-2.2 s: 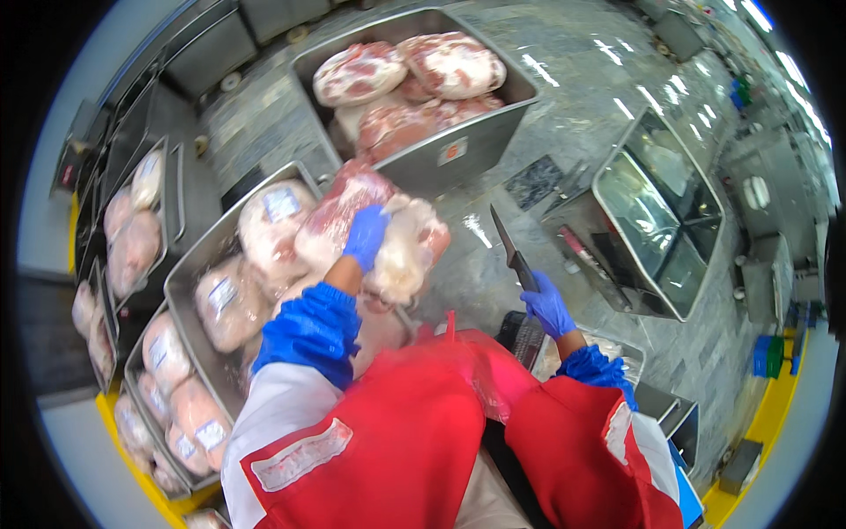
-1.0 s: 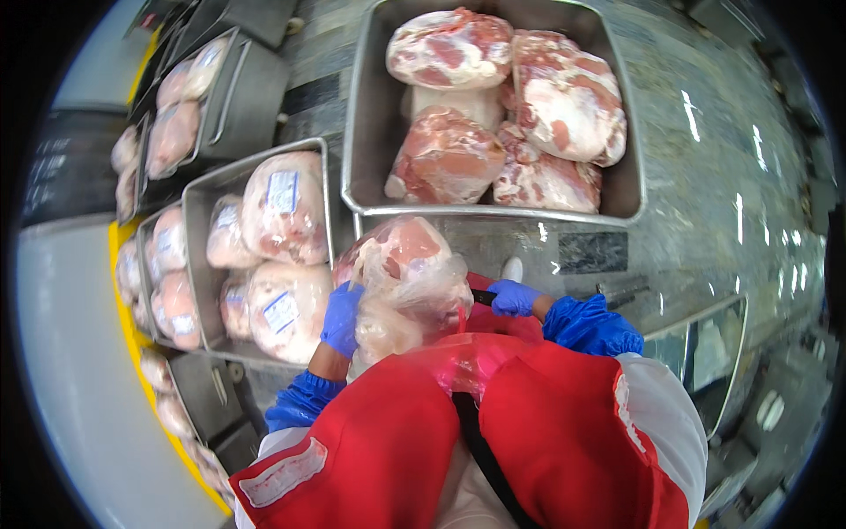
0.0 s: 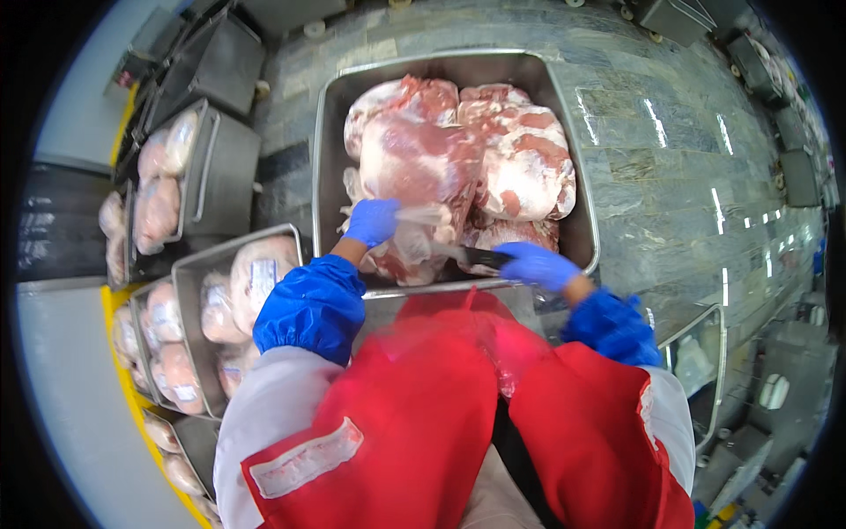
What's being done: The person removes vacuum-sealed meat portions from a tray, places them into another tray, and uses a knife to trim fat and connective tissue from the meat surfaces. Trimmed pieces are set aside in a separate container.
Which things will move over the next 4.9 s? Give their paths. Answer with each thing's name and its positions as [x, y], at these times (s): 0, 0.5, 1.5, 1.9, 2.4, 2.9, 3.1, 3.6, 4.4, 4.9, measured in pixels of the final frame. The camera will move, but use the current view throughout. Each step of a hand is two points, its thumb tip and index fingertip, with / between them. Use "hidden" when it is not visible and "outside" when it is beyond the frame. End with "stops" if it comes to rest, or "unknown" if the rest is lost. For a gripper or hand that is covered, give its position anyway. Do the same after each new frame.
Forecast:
black-handled knife: [468, 254] [472, 196] [382, 250] [360, 254] [353, 257] [338, 248] [368, 224] [357, 228] [328, 236] [317, 237]
large raw pork cut: [416, 179] [395, 190] [393, 226] stops
clear plastic meat bag: [403, 241] [367, 229] [351, 273] [354, 272] [353, 273] [351, 272] [355, 276] [352, 275] [369, 285] [380, 280]
left hand: [389, 213]/[393, 210] [360, 213]/[364, 210] [345, 296]/[341, 282] [350, 294]/[351, 284] [352, 296]/[352, 290] [352, 299]/[354, 293] [353, 303]/[354, 295] [349, 288]/[340, 272] [360, 259]/[362, 259] [372, 266]/[378, 259]
right hand: [504, 275]/[492, 260] [523, 226]/[517, 198] [423, 258]/[409, 238] [395, 266]/[386, 249] [383, 264]/[379, 253] [355, 245]/[355, 237] [383, 204]/[390, 200] [402, 216]/[374, 208] [358, 228]/[350, 220] [340, 228]/[332, 225]

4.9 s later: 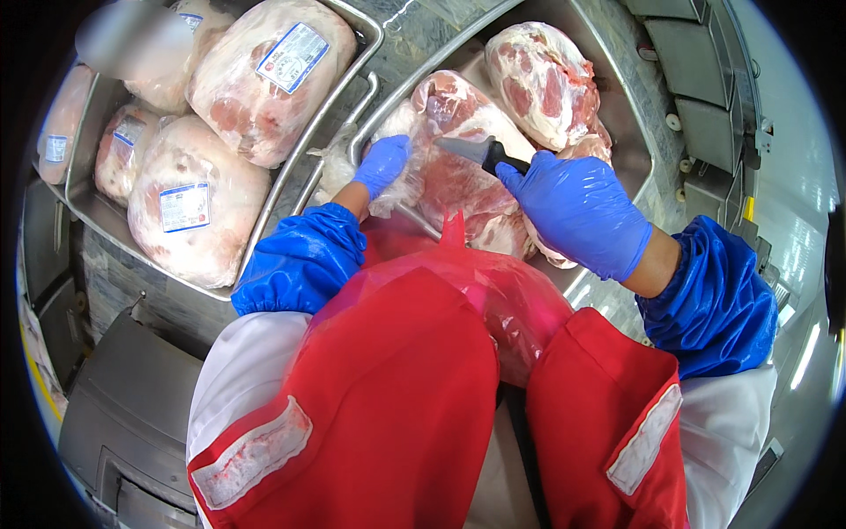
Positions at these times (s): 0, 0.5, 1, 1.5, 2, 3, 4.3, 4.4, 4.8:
black-handled knife: [485, 153] [471, 151] [463, 152] [497, 179] [489, 159] [484, 132] [475, 108] [486, 116] [493, 126]
left hand: [396, 159]/[406, 158] [405, 150]/[409, 149] [407, 152]/[410, 154] [402, 149]/[402, 157] [396, 156]/[403, 155] [403, 151]/[403, 158] [415, 164]/[415, 167] [411, 161]/[411, 168] [410, 155]/[409, 164]
right hand: [537, 195]/[529, 178] [530, 185]/[518, 170] [516, 184]/[499, 166] [549, 218]/[523, 193] [538, 199]/[513, 173] [548, 169]/[512, 141] [532, 129]/[501, 102] [542, 139]/[513, 111] [550, 156]/[520, 126]

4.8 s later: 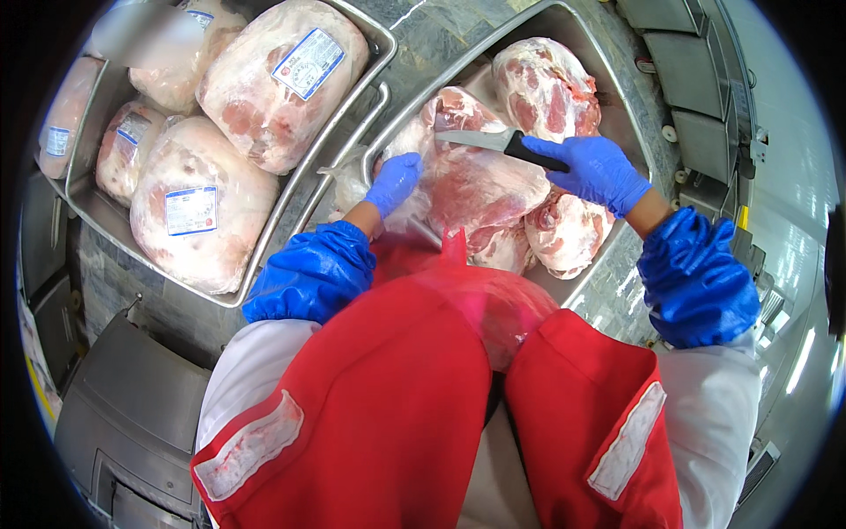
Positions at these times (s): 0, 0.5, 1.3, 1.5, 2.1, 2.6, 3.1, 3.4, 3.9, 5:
black-handled knife: [505, 143] [474, 160] [499, 155] [502, 155] [482, 174] [500, 164] [560, 176] [514, 166] [490, 100] [510, 79]
clear plastic meat bag: [403, 196] [405, 197] [399, 194] [399, 197] [399, 197] [397, 192] [392, 190] [390, 177] [402, 202] [410, 190]
left hand: [420, 168]/[419, 177] [414, 164]/[417, 171] [407, 174]/[408, 183] [406, 173]/[410, 180] [408, 178]/[412, 181] [408, 173]/[412, 179] [409, 182]/[408, 182] [411, 171]/[408, 155] [420, 145]/[416, 137] [441, 188]/[438, 188]
right hand: [558, 173]/[531, 143] [516, 177]/[496, 162] [551, 175]/[523, 152] [554, 179]/[525, 156] [526, 192]/[496, 174] [548, 186]/[519, 160] [586, 223]/[577, 185] [543, 206]/[530, 171] [488, 162]/[484, 137] [473, 142]/[486, 117]

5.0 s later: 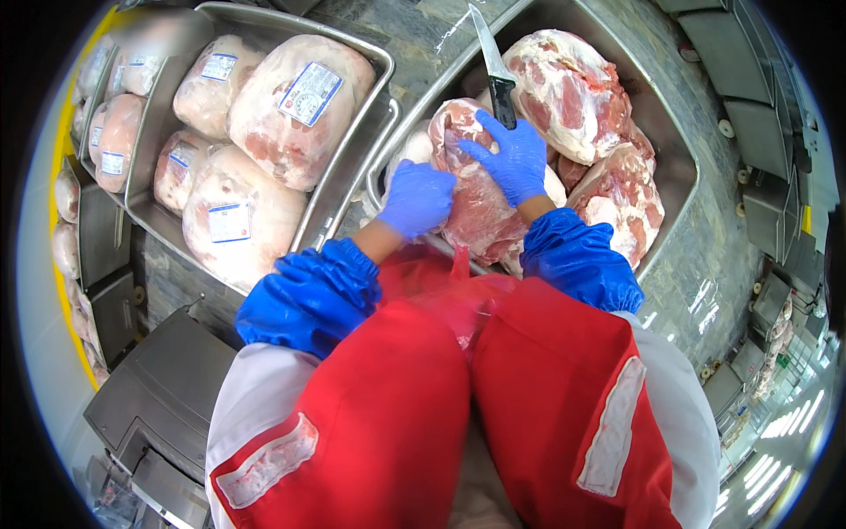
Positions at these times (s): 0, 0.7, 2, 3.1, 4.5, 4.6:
black-handled knife: [498, 75] [490, 75] [535, 100] [541, 128] [501, 200] [501, 201]
large raw pork cut: [476, 183] [472, 181] [498, 209] stops
clear plastic meat bag: [412, 198] [402, 208] [450, 245] [459, 236] stops
left hand: [443, 194]/[441, 195] [419, 174]/[415, 161] [471, 215]/[477, 206] [474, 213]/[470, 200] [464, 194]/[464, 195] [463, 194]/[464, 195]
right hand: [468, 145]/[483, 119] [464, 142]/[480, 119] [501, 163]/[507, 149] [546, 198]/[550, 164] [547, 227]/[550, 217] [544, 227]/[547, 218]

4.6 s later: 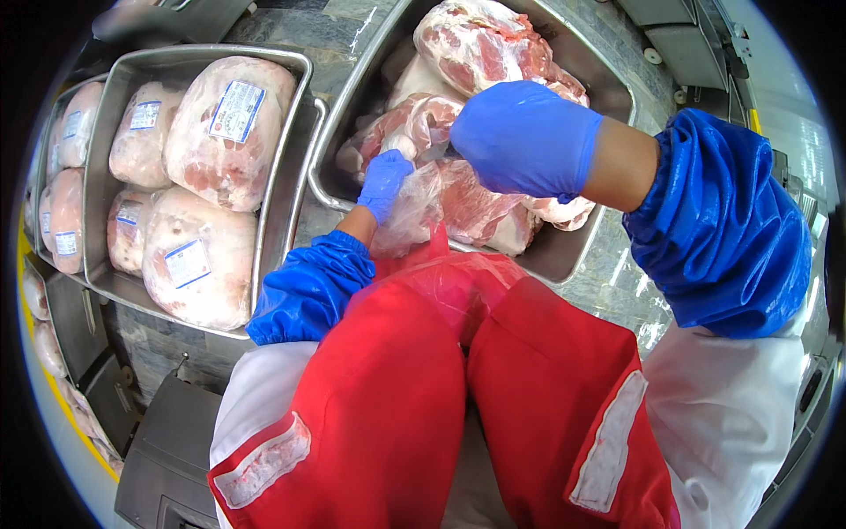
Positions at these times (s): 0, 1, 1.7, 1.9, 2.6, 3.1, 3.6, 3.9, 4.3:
black-handled knife: [443, 151] [456, 152] [440, 146] [462, 147] [443, 153] [473, 156] [490, 175] [483, 155] [472, 116]
left hand: [407, 170]/[408, 171] [406, 174]/[402, 179] [400, 173]/[399, 178] [398, 173]/[393, 180] [412, 171]/[409, 177] [410, 175]/[401, 183] [387, 169]/[374, 166] [392, 169]/[381, 166] [409, 186]/[405, 183]
right hand: [492, 164]/[493, 156] [513, 159]/[486, 150] [487, 159]/[461, 147] [519, 162]/[482, 147] [485, 167]/[468, 149] [522, 177]/[498, 160] [531, 209]/[514, 179] [531, 183]/[506, 154] [500, 164]/[498, 123]

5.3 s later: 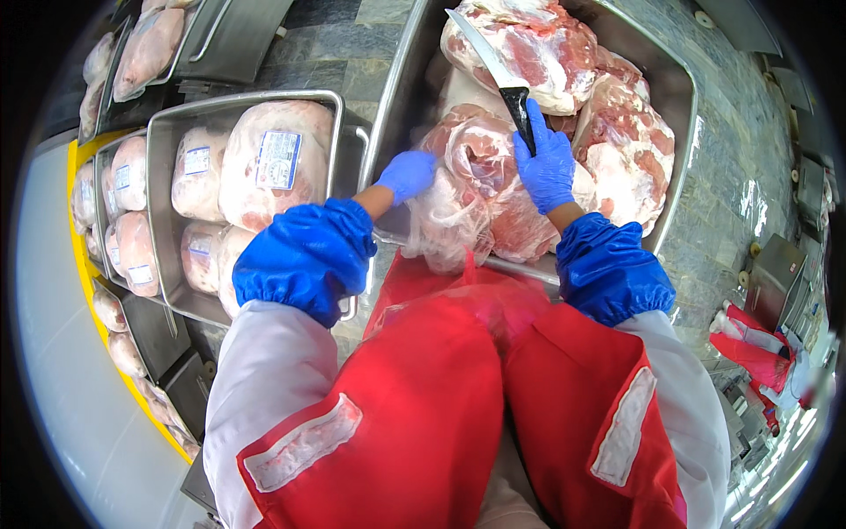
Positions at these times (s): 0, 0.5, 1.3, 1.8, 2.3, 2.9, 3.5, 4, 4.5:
black-handled knife: [508, 83] [551, 87] [472, 38] [611, 134] [573, 202] [601, 169] [617, 236] [583, 213] [577, 116]
large raw pork cut: [478, 179] [484, 184] [442, 167] [453, 154] [462, 158] [445, 158] [445, 151] [464, 182] [440, 183]
clear plastic meat bag: [443, 222] [463, 231] [479, 242] [514, 206] [500, 193] [503, 216] [504, 216] [467, 153] [436, 150]
left hand: [431, 170]/[429, 171] [463, 192]/[462, 205] [468, 216]/[471, 231] [545, 119]/[551, 119] [544, 82]/[552, 84] [502, 198]/[545, 170] [522, 222]/[521, 222] [466, 44]/[444, 38] [325, 75]/[333, 73]
right hand: [517, 139]/[533, 101] [550, 142]/[574, 114] [472, 84]/[482, 64] [602, 182]/[607, 165] [534, 240]/[539, 224] [556, 196]/[559, 199] [574, 270]/[576, 269] [542, 259]/[549, 246] [528, 154]/[534, 150]

